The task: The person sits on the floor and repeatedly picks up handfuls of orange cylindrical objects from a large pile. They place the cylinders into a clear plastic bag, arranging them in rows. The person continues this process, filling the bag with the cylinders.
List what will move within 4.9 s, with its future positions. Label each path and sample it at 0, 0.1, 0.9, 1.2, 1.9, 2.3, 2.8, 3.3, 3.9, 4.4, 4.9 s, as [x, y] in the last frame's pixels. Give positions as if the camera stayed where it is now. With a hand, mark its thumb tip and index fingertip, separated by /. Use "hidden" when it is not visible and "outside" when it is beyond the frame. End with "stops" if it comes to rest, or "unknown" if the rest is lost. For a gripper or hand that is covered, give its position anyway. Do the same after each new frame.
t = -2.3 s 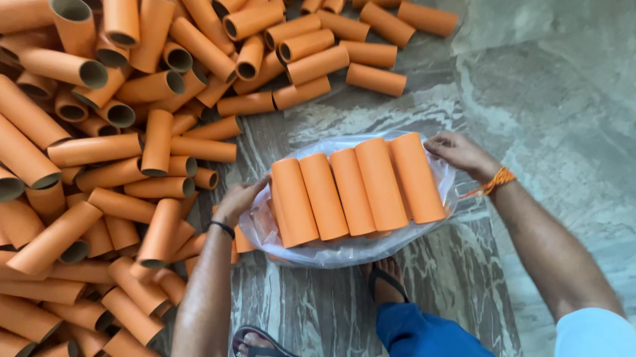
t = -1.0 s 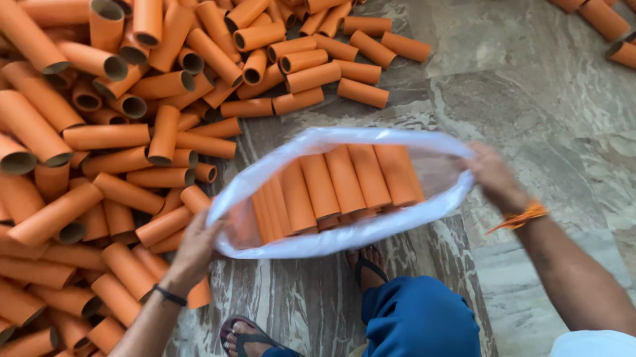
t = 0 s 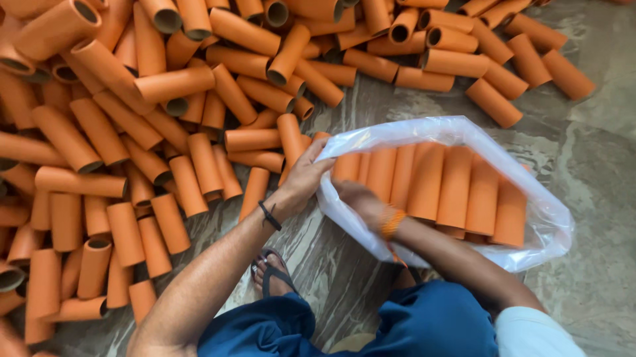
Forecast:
clear plastic bag of orange tubes: [442, 193] [442, 194] [439, 186] [433, 186] [372, 196] stops
bunch of orange tubes: hidden hidden hidden hidden [305, 259] [280, 225] [220, 289] [205, 189] [191, 246] [213, 249] [174, 279]
bunch of orange tubes: hidden hidden hidden hidden [335, 155] [334, 164] [318, 214] [259, 164] [239, 183] [262, 183] [296, 150]
left hand: [336, 162]/[343, 144] [335, 162]/[342, 145] [341, 148]/[342, 131] [303, 261]/[302, 247] [289, 270]/[294, 255] [272, 225]/[270, 214] [200, 310]/[206, 300] [200, 210]/[209, 202] [178, 269]/[180, 261] [196, 276]/[196, 264] [155, 321]/[159, 308]
right hand: [333, 197]/[328, 190] [342, 184]/[342, 174] [354, 200]/[349, 187] [371, 215]/[363, 198] [322, 170]/[321, 167] [321, 167]/[317, 170] [317, 219]/[306, 216] [264, 174]/[257, 174] [237, 201]/[235, 193] [267, 196]/[268, 190] [296, 186]/[302, 173]

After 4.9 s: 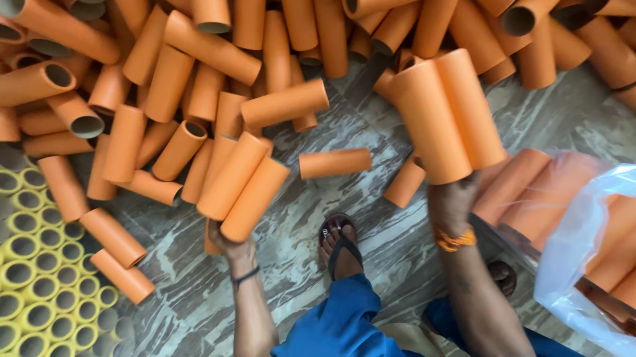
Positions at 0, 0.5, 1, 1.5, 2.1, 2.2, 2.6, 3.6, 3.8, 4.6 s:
clear plastic bag of orange tubes: [568, 238] [568, 238] [568, 238] [568, 238] [568, 238] [568, 238] [568, 238] [568, 238] [569, 223] [617, 231]
bunch of orange tubes: [241, 186] [249, 183] [261, 207] [255, 188] [267, 190] [273, 187] [400, 226] [582, 192] [582, 192] hidden
bunch of orange tubes: [445, 114] [359, 186] [352, 160] [342, 167] [364, 168] [364, 164] [558, 257] outside outside hidden
left hand: [215, 222]/[220, 209] [219, 224]/[225, 210] [275, 223]/[280, 210] [272, 197]/[281, 189] [272, 203]/[281, 190] [277, 202]/[287, 189] [342, 266]/[389, 243] [532, 198]/[548, 166] [561, 132]/[556, 104] [529, 135]/[531, 121]
right hand: [442, 163]/[454, 150] [373, 219]/[370, 204] [362, 193]/[364, 181] [347, 195]/[338, 192] [355, 184]/[353, 187] [356, 183]/[352, 183] outside outside outside outside

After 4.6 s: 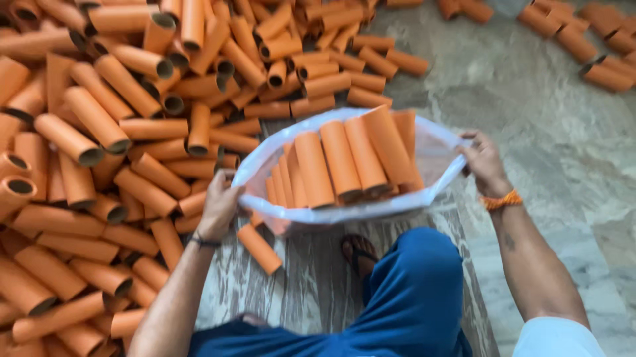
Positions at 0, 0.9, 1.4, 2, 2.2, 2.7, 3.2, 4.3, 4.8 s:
clear plastic bag of orange tubes: [348, 171] [344, 175] [341, 175] [342, 166] [346, 168] [345, 173] [347, 178] [363, 170] [377, 158]
left hand: [251, 184]/[249, 177] [277, 171]/[269, 166] [267, 186]/[265, 179] [260, 175]/[262, 174] [258, 183]/[250, 176] [405, 175]/[414, 159] [431, 182]/[429, 159] [385, 171]/[383, 152] [249, 168]/[252, 165]
right hand: [450, 148]/[449, 141] [377, 125]/[378, 130] [397, 150]/[393, 152] [426, 141]/[427, 123] [435, 139]/[436, 126] [446, 152]/[442, 149] [457, 157]/[449, 150] [468, 149]/[460, 145] [489, 123]/[485, 114]

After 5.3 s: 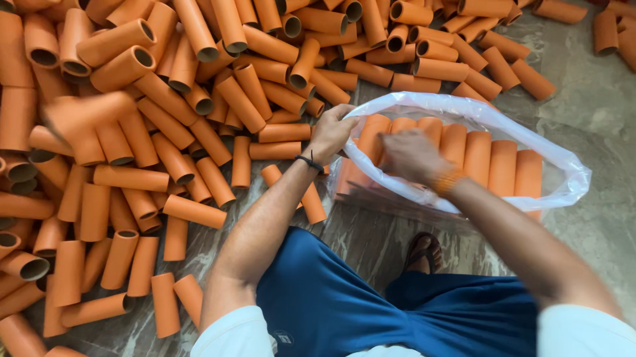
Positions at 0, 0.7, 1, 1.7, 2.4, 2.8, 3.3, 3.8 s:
clear plastic bag of orange tubes: [457, 159] [452, 155] [440, 157] [320, 167] stops
bunch of orange tubes: hidden hidden hidden [206, 278] [211, 315] [212, 228] [211, 256] [212, 208]
bunch of orange tubes: hidden hidden hidden [327, 177] [290, 192] [300, 172] [287, 150] [273, 177]
left hand: [357, 117]/[361, 111] [361, 116]/[367, 112] [346, 133]/[341, 109] [254, 281]/[222, 270] [214, 339]/[209, 338] [206, 246]/[212, 238] [205, 277]/[210, 266] [213, 220]/[217, 213]
right hand: [386, 173]/[387, 139] [371, 137]/[367, 131] [385, 143]/[385, 134] [337, 197]/[338, 189] [309, 196]/[305, 194] [323, 167]/[319, 167] [311, 138]/[307, 139] [285, 197]/[284, 193]

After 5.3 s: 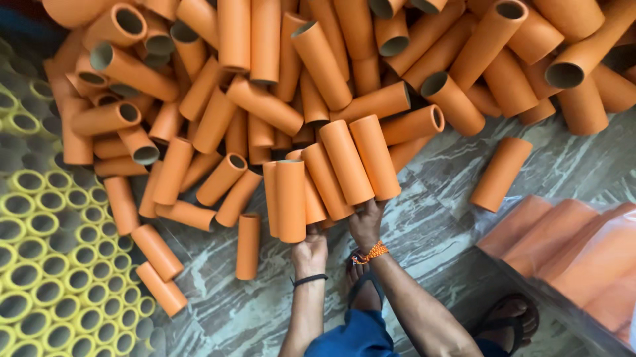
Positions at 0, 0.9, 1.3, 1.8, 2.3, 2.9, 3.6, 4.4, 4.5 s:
clear plastic bag of orange tubes: [571, 273] [571, 273] [571, 273] [571, 273] [571, 273] outside outside outside outside
bunch of orange tubes: [293, 196] [309, 223] [341, 214] outside outside outside hidden hidden hidden
bunch of orange tubes: [353, 164] [426, 230] [477, 285] outside outside outside hidden hidden hidden
left hand: [289, 221]/[292, 212] [315, 233]/[325, 225] [331, 228]/[331, 222] outside outside outside outside/[633, 179] outside outside
right hand: [356, 210]/[362, 188] [414, 244]/[407, 241] [469, 297]/[464, 284] outside outside outside outside outside outside

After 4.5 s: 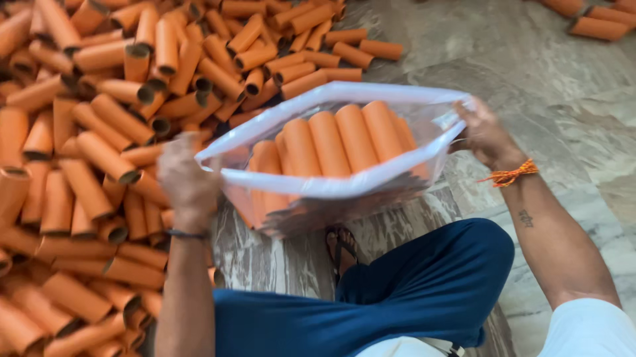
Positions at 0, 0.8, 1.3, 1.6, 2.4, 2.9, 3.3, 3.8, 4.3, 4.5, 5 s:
clear plastic bag of orange tubes: [333, 159] [314, 158] [332, 165] [352, 158] [322, 151] [324, 154] [311, 159] [213, 248] stops
left hand: [229, 152]/[211, 135] [405, 166]/[419, 143] [439, 157]/[440, 130] [268, 150]/[244, 142] [236, 134]/[234, 121] [237, 141]/[235, 126] [222, 147]/[219, 130] [229, 356]/[225, 354] outside outside [229, 346]/[226, 342]
right hand: [462, 106]/[457, 102] [421, 145]/[415, 150] [449, 124]/[441, 117] [380, 175]/[365, 141] [268, 176]/[262, 168] [265, 194]/[249, 174] [251, 199]/[240, 166] [268, 259]/[245, 238] [71, 254]/[70, 255] outside [229, 256]/[226, 250]

